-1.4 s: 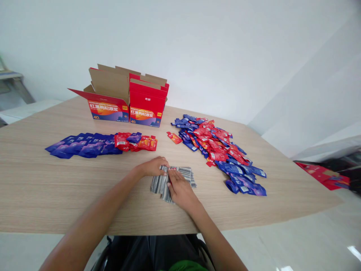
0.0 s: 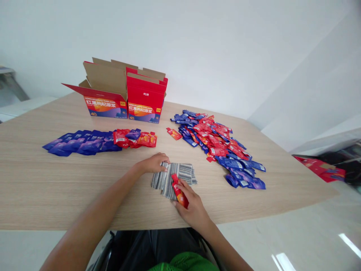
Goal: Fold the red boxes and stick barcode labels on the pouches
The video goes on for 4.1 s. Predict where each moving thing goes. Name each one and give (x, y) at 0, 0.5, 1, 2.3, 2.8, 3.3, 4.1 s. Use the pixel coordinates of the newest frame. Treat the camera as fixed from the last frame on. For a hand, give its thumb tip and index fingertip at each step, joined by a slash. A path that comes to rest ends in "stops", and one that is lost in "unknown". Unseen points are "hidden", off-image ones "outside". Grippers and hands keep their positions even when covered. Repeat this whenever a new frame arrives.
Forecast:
red pouch: (180, 193) (188, 179) (169, 150) (164, 144) (145, 136) (135, 134) (141, 139)
red pouch: (212, 157) (212, 157) (212, 157) (212, 157) (212, 157) (213, 149) (186, 150)
left hand: (166, 172)/(169, 165) (170, 149)/(176, 155) (170, 148)/(168, 148) (158, 139)/(158, 138) (154, 140)/(148, 139) (143, 138)/(133, 130) (172, 173)/(173, 164)
right hand: (174, 202)/(175, 184) (191, 169)/(188, 162) (171, 154)/(170, 146) (172, 154)/(167, 153) (175, 154)/(175, 147) (207, 149)/(217, 145) (194, 144)/(187, 148)

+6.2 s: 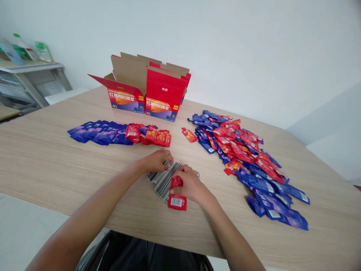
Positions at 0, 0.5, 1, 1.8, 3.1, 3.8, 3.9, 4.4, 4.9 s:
red pouch: (178, 193) (186, 168) (174, 181) (175, 181) (166, 174) (175, 172) (182, 171) (177, 181) (178, 181)
left hand: (168, 169)/(171, 166) (169, 169)/(170, 166) (168, 167)/(170, 165) (168, 166)/(169, 164) (165, 162)/(168, 163) (170, 159)/(167, 163) (169, 159)/(167, 163) (166, 168)/(167, 161) (172, 170)/(169, 164)
right hand: (171, 189)/(173, 177) (173, 174)/(180, 167) (164, 181)/(170, 169) (168, 178)/(173, 167) (168, 181)/(164, 172) (178, 169)/(169, 169) (183, 163)/(177, 161) (174, 180)/(170, 170) (175, 179)/(171, 169)

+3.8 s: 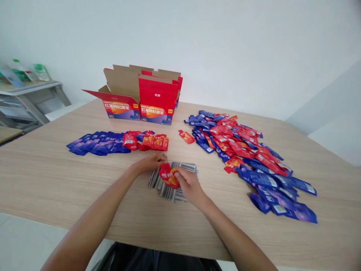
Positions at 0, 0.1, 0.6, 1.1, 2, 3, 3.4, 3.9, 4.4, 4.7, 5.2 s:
red pouch: (170, 176) (177, 174) (175, 184) (178, 184) (180, 178) (184, 178) (182, 174) (184, 187) (183, 181) (182, 179) (182, 170)
left hand: (168, 163)/(165, 168) (167, 163)/(166, 167) (165, 173)/(166, 165) (171, 174)/(168, 168) (173, 177)/(171, 170) (171, 184)/(174, 169) (173, 184)/(175, 161) (173, 184)/(175, 164) stops
right hand: (176, 173)/(167, 174) (180, 166)/(175, 165) (173, 184)/(169, 175) (175, 183)/(170, 173) (177, 171)/(177, 168) (181, 177)/(176, 175) (180, 171)/(179, 163) (176, 185)/(179, 187) (179, 180)/(179, 163) (177, 185)/(179, 176) (181, 172)/(178, 171)

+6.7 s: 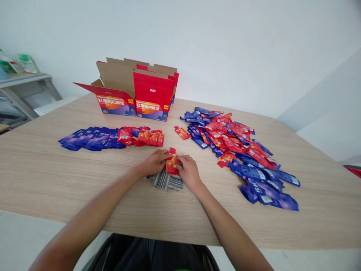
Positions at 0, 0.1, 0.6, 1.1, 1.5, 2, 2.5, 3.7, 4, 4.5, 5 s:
red pouch: (173, 162) (173, 161) (175, 162) (175, 154) (176, 149) (144, 135) (145, 134) (149, 134) stops
red pouch: (226, 159) (226, 159) (226, 159) (226, 159) (226, 159) (226, 157) (194, 156) (172, 169) (174, 178) (179, 162) (178, 160)
left hand: (165, 161)/(173, 156) (167, 161)/(173, 156) (170, 172)/(174, 153) (173, 157)/(163, 139) (175, 156)/(174, 155) (149, 138)/(143, 130) (152, 137)/(132, 126) (166, 169)/(168, 162) (166, 170)/(169, 163) (167, 170)/(172, 163) (169, 170)/(175, 165)
right hand: (175, 165)/(174, 161) (176, 166)/(175, 160) (180, 167)/(178, 161) (179, 159)/(178, 159) (175, 161)/(166, 158) (215, 158)/(227, 156) (195, 159)/(200, 154) (167, 173)/(167, 161) (169, 181)/(165, 170) (175, 161)/(176, 154) (176, 162)/(175, 156)

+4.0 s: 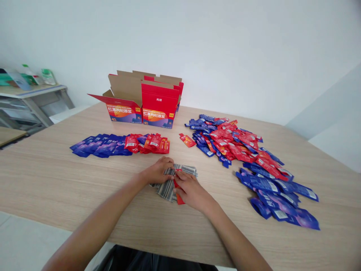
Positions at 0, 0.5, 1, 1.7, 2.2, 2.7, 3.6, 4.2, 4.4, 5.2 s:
red pouch: (179, 187) (184, 170) (183, 168) (187, 184) (187, 182) (191, 172) (187, 188) (188, 184) (188, 186) (192, 181)
left hand: (171, 178)/(174, 171) (173, 178)/(178, 171) (174, 178)/(181, 173) (174, 178)/(181, 174) (184, 182)/(182, 176) (181, 179)/(183, 157) (185, 192)/(188, 183) (187, 183)/(188, 180) (184, 175)/(187, 175) (181, 181)/(184, 174)
right hand: (174, 190)/(171, 178) (181, 169)/(181, 162) (181, 170)/(181, 164) (184, 185)/(183, 184) (187, 175)/(183, 171) (191, 165)/(192, 158) (181, 187)/(184, 184) (184, 178)/(186, 171) (183, 180)/(185, 170) (186, 175)/(187, 167)

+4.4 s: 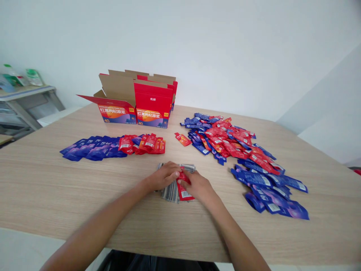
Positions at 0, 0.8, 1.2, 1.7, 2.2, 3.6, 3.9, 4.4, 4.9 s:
red pouch: (184, 186) (188, 180) (189, 179) (191, 167) (168, 173) (177, 180) (179, 181) (179, 194) (193, 218)
left hand: (180, 174)/(183, 174) (178, 181)/(180, 174) (179, 184)/(180, 173) (178, 185)/(178, 163) (163, 155)/(166, 149) (172, 181)/(176, 179) (174, 182)/(178, 179) (177, 199)/(179, 193) (173, 209)/(185, 177)
right hand: (180, 180)/(181, 169) (183, 174)/(183, 167) (184, 175)/(185, 167) (187, 163)/(194, 152) (171, 179)/(170, 176) (179, 185)/(176, 180) (182, 188)/(178, 180) (188, 212)/(179, 191) (208, 237)/(193, 219)

